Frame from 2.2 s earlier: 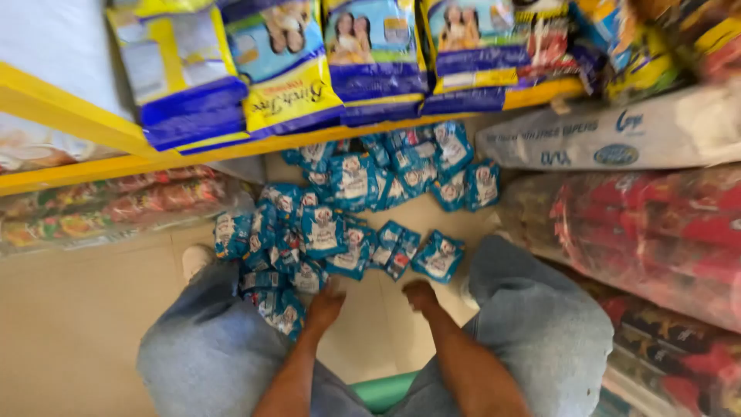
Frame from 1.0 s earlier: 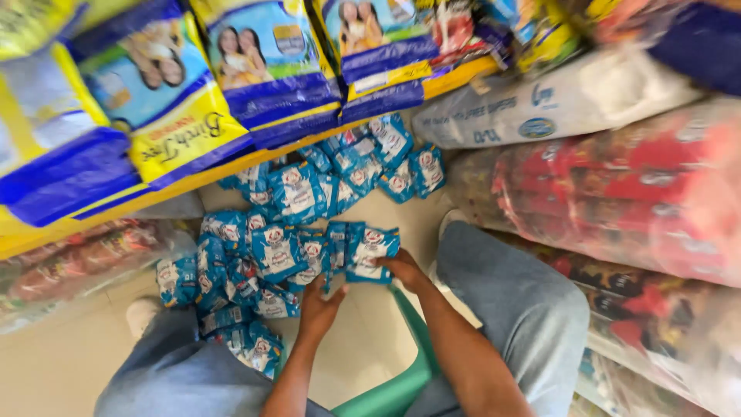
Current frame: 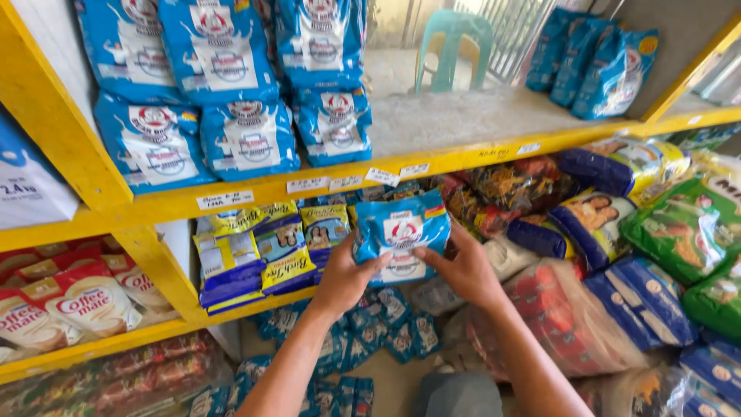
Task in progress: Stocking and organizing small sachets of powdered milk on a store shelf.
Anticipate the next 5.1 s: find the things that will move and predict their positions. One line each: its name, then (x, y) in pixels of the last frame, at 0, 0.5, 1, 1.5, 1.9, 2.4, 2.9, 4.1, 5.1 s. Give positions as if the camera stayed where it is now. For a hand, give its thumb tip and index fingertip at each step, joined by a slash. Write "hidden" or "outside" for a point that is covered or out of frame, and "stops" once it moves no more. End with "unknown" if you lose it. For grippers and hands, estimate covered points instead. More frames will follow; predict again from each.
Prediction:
blue Bear Brand milk pouch: (402, 237) (418, 92) (367, 79) (376, 79) (383, 68) stops
left hand: (388, 256)/(386, 234) (405, 101)/(377, 90) (385, 104)/(345, 97) (382, 103)/(358, 102) (388, 101)/(355, 96) (404, 140)/(389, 125) outside outside (408, 400)/(404, 395)
right hand: (416, 252)/(424, 224) (434, 100)/(441, 109) (379, 87)/(384, 92) (389, 99)/(399, 91) (396, 108)/(404, 84) (403, 148)/(400, 133) (374, 378)/(373, 367) (350, 413)/(347, 411) (363, 393)/(358, 388)

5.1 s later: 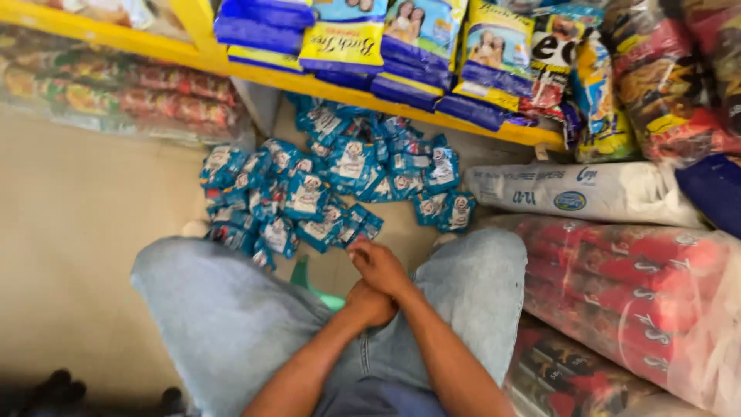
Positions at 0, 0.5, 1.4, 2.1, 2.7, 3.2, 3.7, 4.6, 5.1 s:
blue Bear Brand milk pouch: hidden hidden (294, 230) (350, 230) (393, 211) outside outside outside outside
left hand: (395, 294)/(395, 285) (386, 301)/(386, 302) (300, 226)/(296, 232) (339, 214)/(327, 216) (388, 207)/(389, 198) outside outside outside outside
right hand: (353, 261)/(351, 252) (348, 259)/(344, 256) (348, 257)/(347, 252) (362, 226)/(359, 231) (404, 223)/(402, 200) outside outside outside outside

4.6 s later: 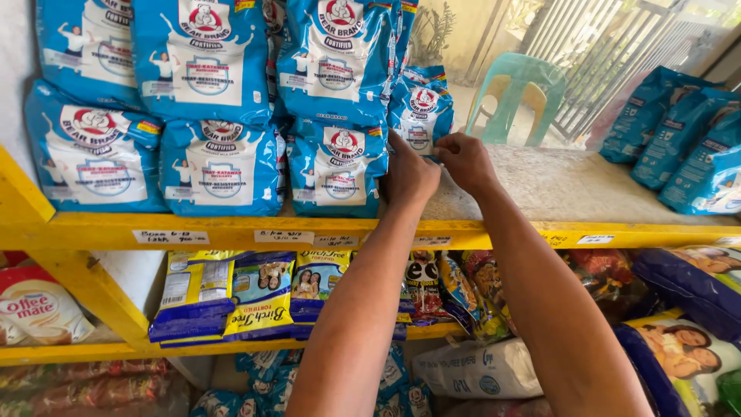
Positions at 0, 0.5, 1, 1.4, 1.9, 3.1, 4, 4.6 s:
blue Bear Brand milk pouch: (420, 116) (442, 123) stops
blue Bear Brand milk pouch: outside outside outside outside outside outside outside (537, 240)
left hand: (433, 161)/(381, 128) (454, 166)/(438, 141) outside outside outside outside outside (486, 274)/(460, 218)
right hand: (437, 152)/(442, 146) (449, 201)/(441, 178) outside outside outside outside outside (541, 280)/(545, 252)

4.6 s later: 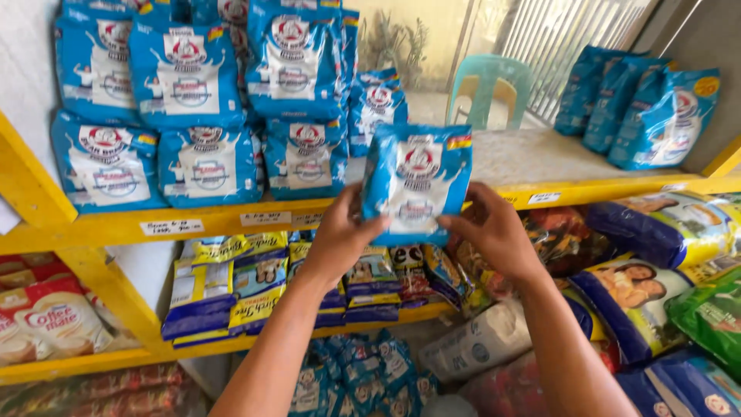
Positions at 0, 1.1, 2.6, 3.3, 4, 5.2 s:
blue Bear Brand milk pouch: (417, 185) (364, 40) hidden hidden hidden hidden
left hand: (391, 219)/(378, 185) (381, 83)/(341, 64) (303, 408)/(309, 402) outside outside outside
right hand: (439, 222)/(445, 203) (379, 70)/(395, 44) (346, 359)/(339, 347) outside outside outside/(325, 406)

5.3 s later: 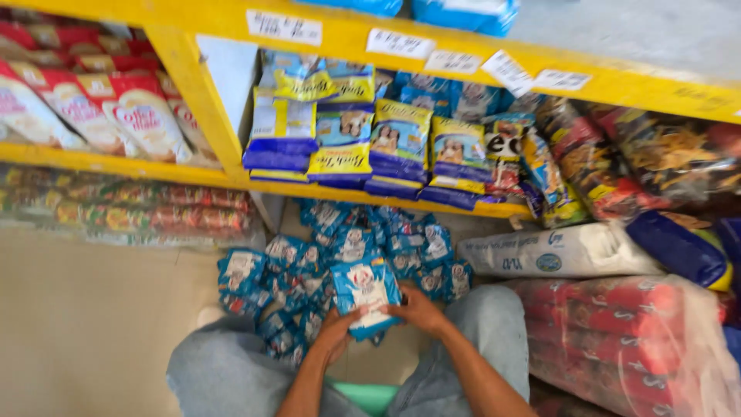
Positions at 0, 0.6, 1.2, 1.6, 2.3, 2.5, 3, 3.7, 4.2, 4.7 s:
blue Bear Brand milk pouch: (367, 295) (543, 156) outside outside outside outside stops
left hand: (365, 311)/(366, 300) (516, 199)/(510, 150) outside (563, 3)/outside (570, 2)/outside (577, 3)/outside (442, 170)/(443, 153) (345, 323)/(348, 322) (356, 319)/(359, 316) (353, 324)/(336, 337)
right hand: (381, 308)/(383, 295) (578, 187)/(588, 156) outside outside (597, 2)/outside (593, 11)/outside (468, 171)/(467, 163) (380, 330)/(381, 332) (368, 311)/(374, 317) (361, 304)/(363, 296)

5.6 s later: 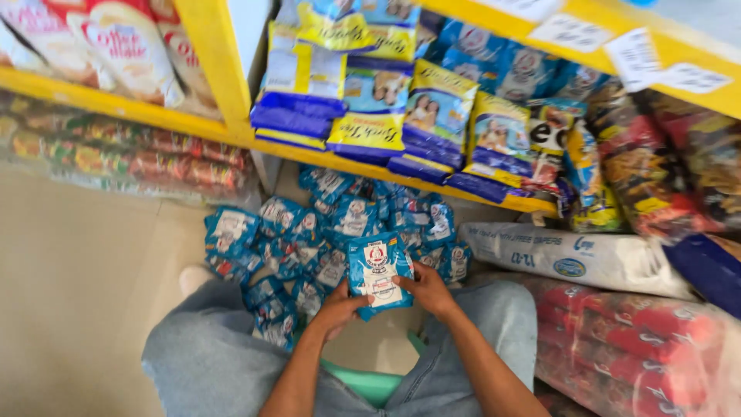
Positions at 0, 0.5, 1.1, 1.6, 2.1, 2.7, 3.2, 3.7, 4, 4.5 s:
blue Bear Brand milk pouch: (380, 273) (678, 149) outside outside outside outside outside hidden hidden hidden
blue Bear Brand milk pouch: (355, 219) (355, 219) (355, 219) (355, 219) (355, 219) (355, 219) (355, 219) (355, 219) (355, 219) (328, 224)
left hand: (372, 298)/(367, 274) (597, 190)/(587, 133) outside outside outside outside (382, 217)/(377, 207) (311, 298)/(319, 300) (346, 317)/(350, 314) (320, 272)/(302, 282)
right hand: (393, 279)/(392, 270) (688, 194)/(702, 167) outside outside outside outside (452, 214)/(452, 207) (355, 305)/(354, 303) (355, 229)/(365, 223) (336, 240)/(337, 232)

